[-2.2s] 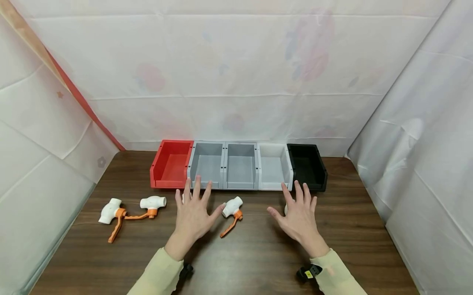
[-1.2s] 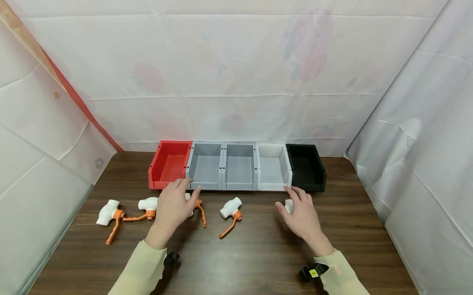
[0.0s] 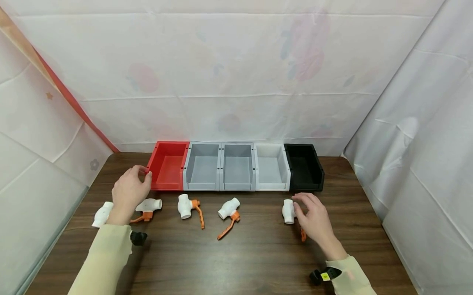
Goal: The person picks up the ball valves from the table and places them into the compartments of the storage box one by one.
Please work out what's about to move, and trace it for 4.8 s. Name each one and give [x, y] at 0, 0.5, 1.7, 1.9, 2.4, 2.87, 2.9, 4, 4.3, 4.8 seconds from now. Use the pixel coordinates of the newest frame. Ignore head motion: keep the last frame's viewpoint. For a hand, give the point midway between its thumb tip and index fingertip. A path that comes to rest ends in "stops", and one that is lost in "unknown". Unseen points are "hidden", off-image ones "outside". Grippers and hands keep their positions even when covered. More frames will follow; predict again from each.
white ball valve with orange handle: [291, 212] [291, 212] [291, 212] [290, 212] [290, 213] [291, 213] [291, 213] [296, 204] [298, 202] [301, 195]
right hand: [288, 202] [283, 207] [279, 213] [279, 214] [279, 215] [279, 215] [279, 214] [285, 206] [287, 203] [291, 196]

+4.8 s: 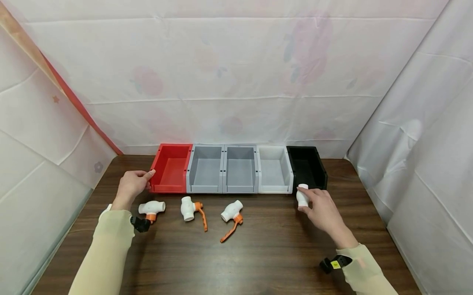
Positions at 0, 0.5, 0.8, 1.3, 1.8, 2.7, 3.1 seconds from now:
white ball valve with orange handle: [305, 197] [306, 191] [307, 187] [308, 179] [307, 171] [304, 163] [304, 161]
right hand: [294, 199] [296, 192] [297, 188] [298, 180] [296, 172] [295, 163] [294, 162]

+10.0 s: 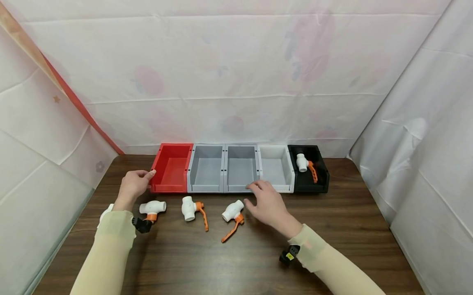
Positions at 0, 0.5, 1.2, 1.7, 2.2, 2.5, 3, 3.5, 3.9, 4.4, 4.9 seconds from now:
white ball valve with orange handle: [234, 214] [234, 214] [233, 213] [233, 213] [232, 214] [232, 214] [232, 214] [235, 211] [239, 207] [247, 199] [258, 187]
right hand: [240, 195] [224, 208] [222, 214] [220, 215] [220, 214] [220, 215] [220, 215] [224, 212] [227, 208] [236, 201] [246, 189]

